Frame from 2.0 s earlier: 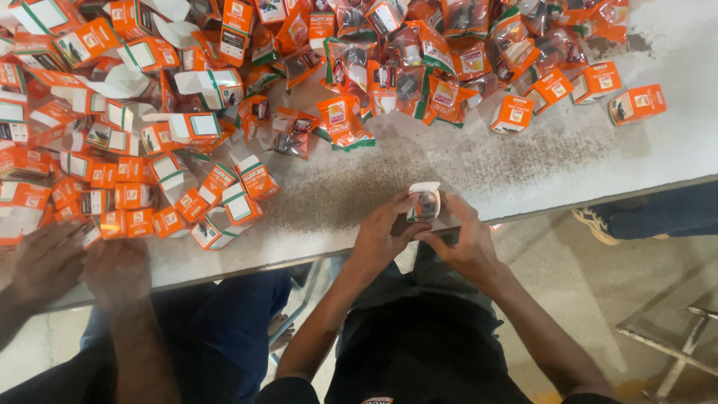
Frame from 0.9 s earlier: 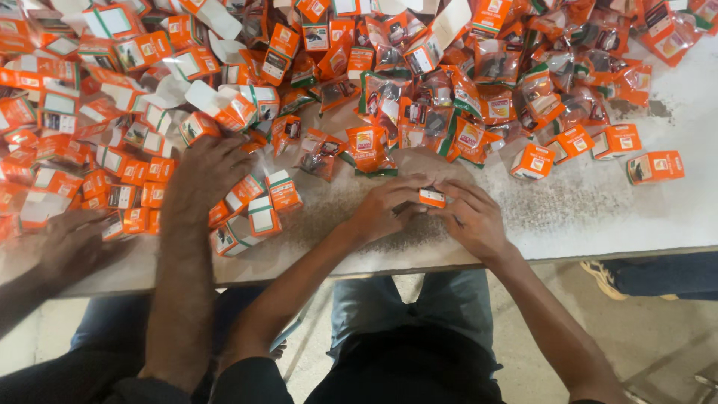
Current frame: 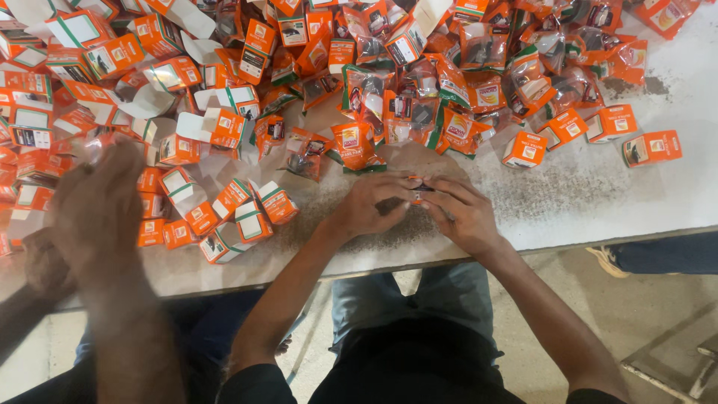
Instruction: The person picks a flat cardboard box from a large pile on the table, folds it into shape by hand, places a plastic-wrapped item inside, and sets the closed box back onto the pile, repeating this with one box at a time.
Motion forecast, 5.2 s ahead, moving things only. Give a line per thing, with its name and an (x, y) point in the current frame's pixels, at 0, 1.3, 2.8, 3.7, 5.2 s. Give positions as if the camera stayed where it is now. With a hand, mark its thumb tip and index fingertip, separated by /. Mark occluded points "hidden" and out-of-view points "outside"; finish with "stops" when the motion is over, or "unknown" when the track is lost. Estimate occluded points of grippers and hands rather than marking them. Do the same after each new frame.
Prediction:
small orange cardboard box: (421, 191) (561, 150) stops
small orange cardboard box: (408, 42) (408, 42) (437, 10) (430, 223) (429, 218)
orange and clear plastic packet: hidden (437, 174) (461, 239) (453, 221) (428, 222)
left hand: (407, 209)/(410, 198) (410, 180)/(416, 173) (427, 30)/(441, 21) (437, 250)/(437, 189) (429, 239)/(417, 206)
right hand: (425, 203)/(425, 193) (431, 205)/(454, 163) (444, 231)/(463, 221) (445, 232)/(469, 215) (413, 252)/(429, 208)

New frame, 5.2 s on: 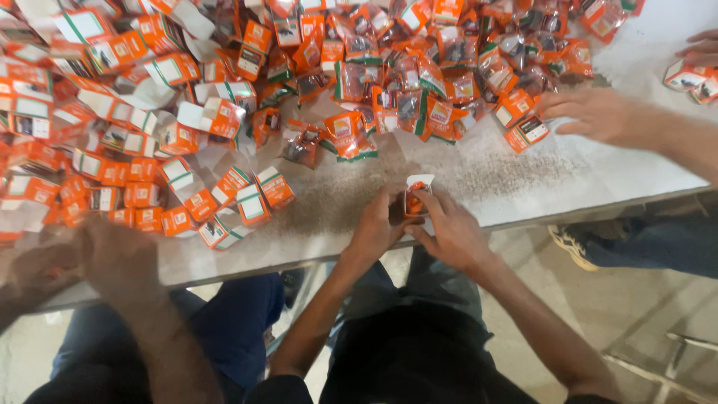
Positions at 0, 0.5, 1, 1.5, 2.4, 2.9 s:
left hand: (418, 219)/(405, 188) (408, 230)/(404, 192) (407, 226)/(409, 198) (411, 219)/(401, 218) (407, 229)/(406, 213) (403, 227)/(405, 217)
right hand: (404, 229)/(417, 188) (402, 236)/(413, 198) (415, 229)/(419, 198) (426, 222)/(423, 208) (417, 218)/(417, 207) (415, 219)/(416, 212)

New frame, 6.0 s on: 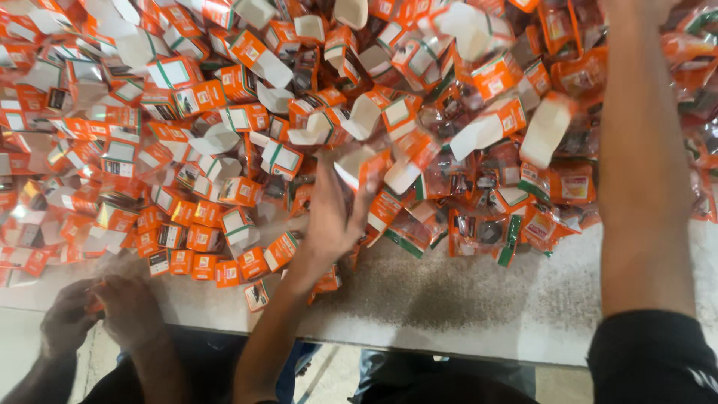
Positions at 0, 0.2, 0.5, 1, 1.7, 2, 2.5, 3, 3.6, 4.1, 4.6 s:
small orange cardboard box: (362, 169) (384, 225) (417, 273) (449, 282) (468, 297) (469, 299) (468, 296) (467, 294) (473, 296) (467, 304) (467, 306)
orange and clear plastic packet: hidden hidden hidden (547, 286) (480, 305) (476, 308) (468, 313) (467, 303) hidden hidden hidden
left hand: (371, 178)/(345, 142) (390, 245)/(366, 199) (427, 297)/(407, 264) (454, 319)/(452, 286) (475, 338)/(475, 274) (476, 340)/(478, 279) (474, 333)/(475, 289) (465, 321)/(445, 284) (460, 320)/(469, 304) (459, 338)/(462, 321) (467, 345)/(464, 327)

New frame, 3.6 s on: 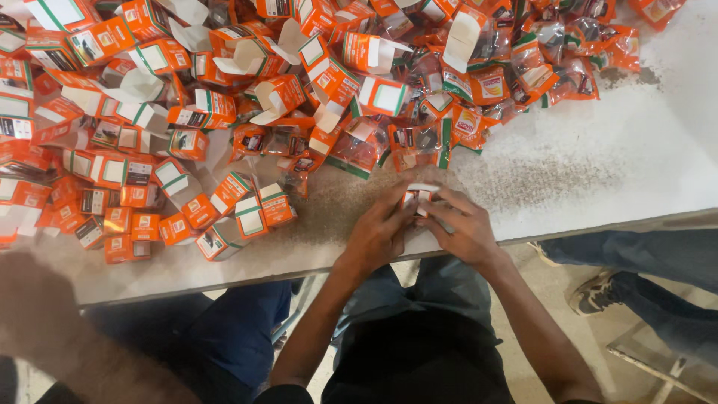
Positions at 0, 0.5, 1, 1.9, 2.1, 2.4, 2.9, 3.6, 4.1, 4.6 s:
small orange cardboard box: (420, 202) (415, 208) (415, 209) (590, 127) (590, 127) (590, 127) (590, 127) hidden hidden hidden
small orange cardboard box: (383, 97) (383, 97) (383, 97) (374, 179) (406, 214) (427, 218) (423, 217) (422, 213) stops
orange and clear plastic packet: (420, 144) (420, 144) (420, 144) (436, 191) (458, 213) (443, 211) (439, 215) (425, 213) (422, 215) (419, 214)
left hand: (411, 221)/(416, 200) (412, 233)/(411, 214) (419, 238)/(414, 220) (382, 192)/(352, 166) (402, 210)/(392, 194) (426, 238)/(421, 197) (437, 240)/(421, 193) (432, 235)/(428, 198) (430, 237)/(423, 196) (419, 235)/(400, 203)
right hand: (421, 221)/(421, 203) (429, 221)/(424, 201) (429, 229)/(425, 215) (437, 213)/(428, 179) (465, 223)/(459, 195) (456, 213)/(461, 189) (449, 218)/(457, 207) (426, 236)/(428, 212) (422, 231)/(422, 206) (414, 243)/(426, 204)

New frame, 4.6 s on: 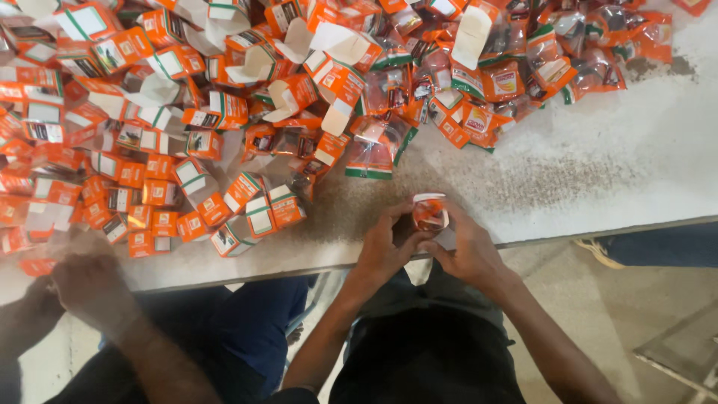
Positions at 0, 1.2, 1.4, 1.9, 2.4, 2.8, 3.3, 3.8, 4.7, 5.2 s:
left hand: (428, 235)/(409, 202) (417, 231)/(425, 221) (415, 230)/(425, 219) (425, 235)/(429, 222) (429, 230)/(426, 222) (429, 238)/(425, 231) (421, 236)/(423, 230) (422, 238)/(418, 234) (415, 246)/(418, 239) (409, 244)/(415, 231)
right hand: (421, 243)/(434, 204) (440, 236)/(444, 211) (438, 233)/(445, 207) (439, 240)/(435, 210) (444, 227)/(435, 213) (446, 237)/(437, 222) (435, 236)/(433, 223) (438, 234)/(438, 225) (441, 244)/(430, 235) (438, 242)/(432, 233)

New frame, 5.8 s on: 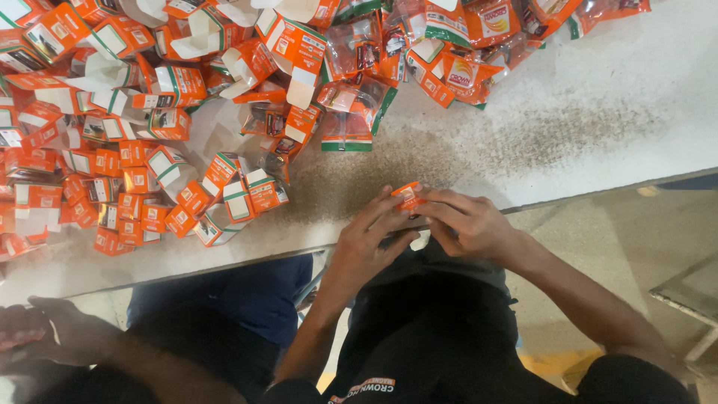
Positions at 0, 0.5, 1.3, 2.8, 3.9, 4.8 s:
small orange cardboard box: (407, 198) (410, 196) (412, 199) outside stops
small orange cardboard box: hidden hidden hidden outside (442, 159) (441, 171)
orange and clear plastic packet: (464, 74) (464, 74) (464, 74) (483, 50) (495, 157) (438, 187)
left hand: (411, 232)/(403, 214) (409, 219)/(399, 203) (407, 223)/(406, 219) outside (447, 183)/(436, 131) (450, 202)/(441, 145)
right hand: (434, 220)/(421, 208) (426, 218)/(415, 202) (434, 224)/(416, 212) (439, 82)/(446, 54) (499, 156)/(523, 132) (469, 206)/(438, 175)

